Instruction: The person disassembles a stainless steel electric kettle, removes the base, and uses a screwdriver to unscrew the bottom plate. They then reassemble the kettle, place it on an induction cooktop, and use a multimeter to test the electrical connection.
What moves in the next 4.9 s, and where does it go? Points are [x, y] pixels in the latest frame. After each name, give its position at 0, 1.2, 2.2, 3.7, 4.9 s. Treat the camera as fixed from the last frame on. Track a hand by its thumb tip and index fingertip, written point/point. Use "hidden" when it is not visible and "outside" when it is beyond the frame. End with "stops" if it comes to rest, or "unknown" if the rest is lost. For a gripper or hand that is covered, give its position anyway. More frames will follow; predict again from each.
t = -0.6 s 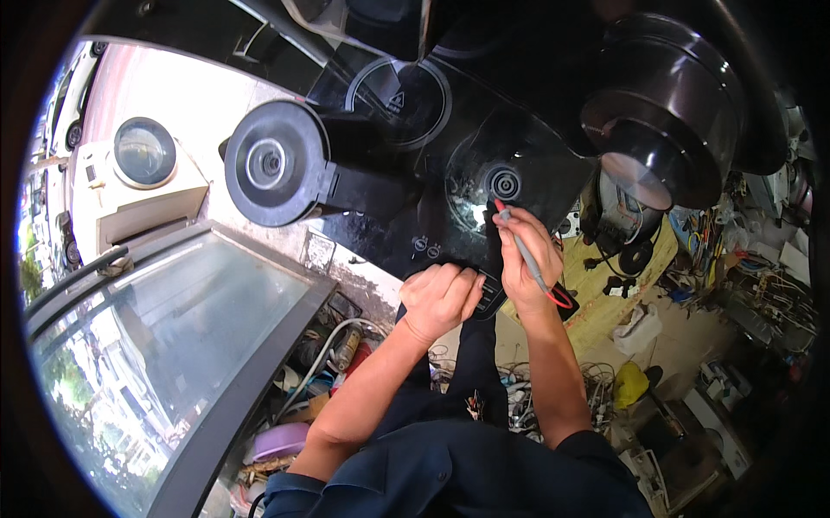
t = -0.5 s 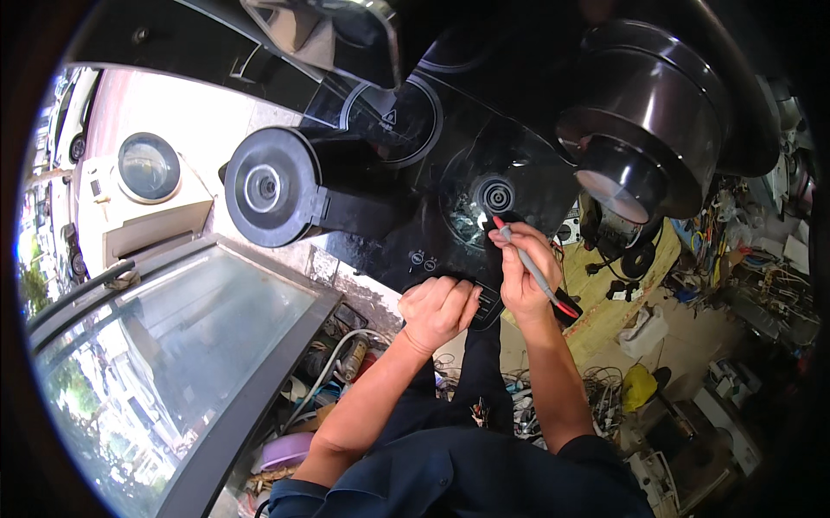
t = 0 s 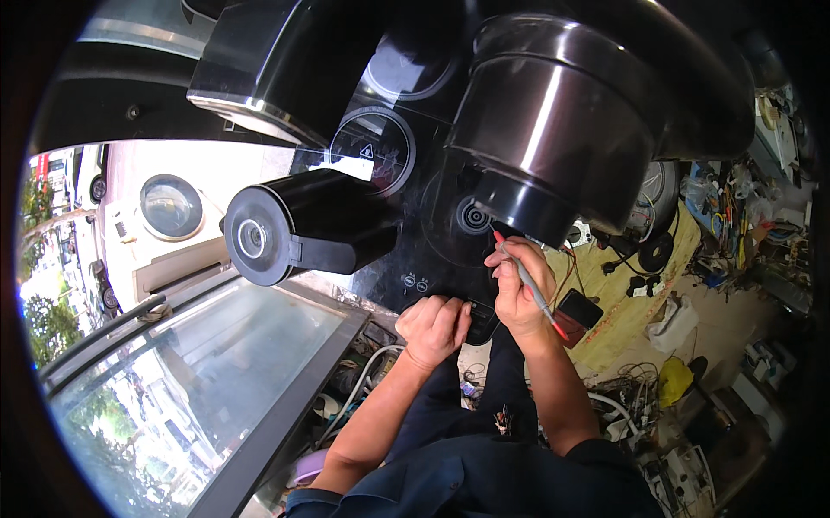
steel electric kettle with black lid: [301, 227] [301, 227] [301, 227] [301, 227] [466, 237]
red and grey multimeter probes: [525, 276] [521, 249] [523, 279] [593, 232] hidden
left hand: [466, 303]/[459, 302] [466, 304]/[460, 303] [467, 304]/[462, 303] [351, 300]/[308, 276] [468, 289]/[422, 184]
right hand: [499, 258]/[504, 245] [496, 234]/[496, 222] [500, 268]/[506, 248] [597, 246]/[608, 238] [519, 289]/[547, 268]

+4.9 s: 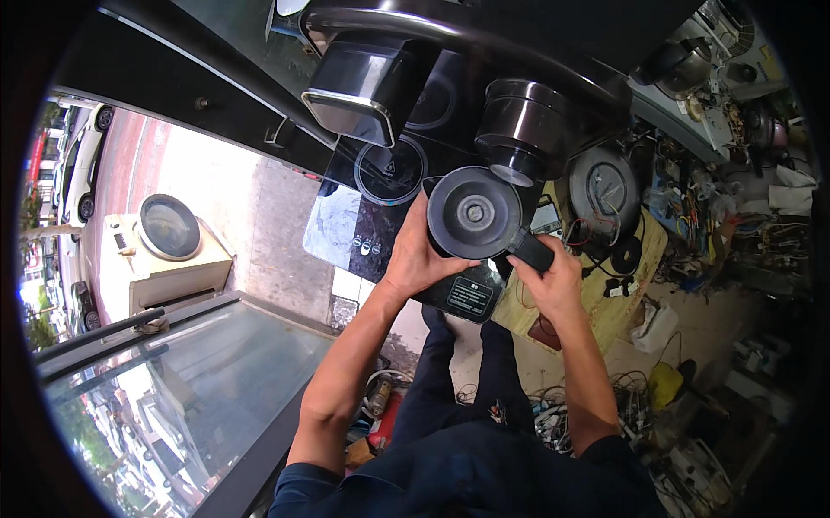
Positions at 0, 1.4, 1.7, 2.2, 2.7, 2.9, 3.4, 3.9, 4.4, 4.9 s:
left hand: [474, 263]/[440, 183] [484, 259]/[445, 176] [485, 258]/[443, 178] [486, 258]/[441, 180] [488, 261]/[441, 178] [490, 265]/[436, 183] [481, 216]/[449, 184] [478, 216]/[447, 184] [476, 218]/[448, 184] [480, 224]/[444, 187]
right hand: [512, 259]/[531, 242] [501, 253]/[524, 191] [504, 252]/[525, 188] [504, 251]/[525, 187] [504, 254]/[528, 188] [501, 255]/[530, 185] [513, 237]/[536, 175] [513, 235]/[538, 173] [514, 237]/[538, 178] [507, 244]/[542, 174]

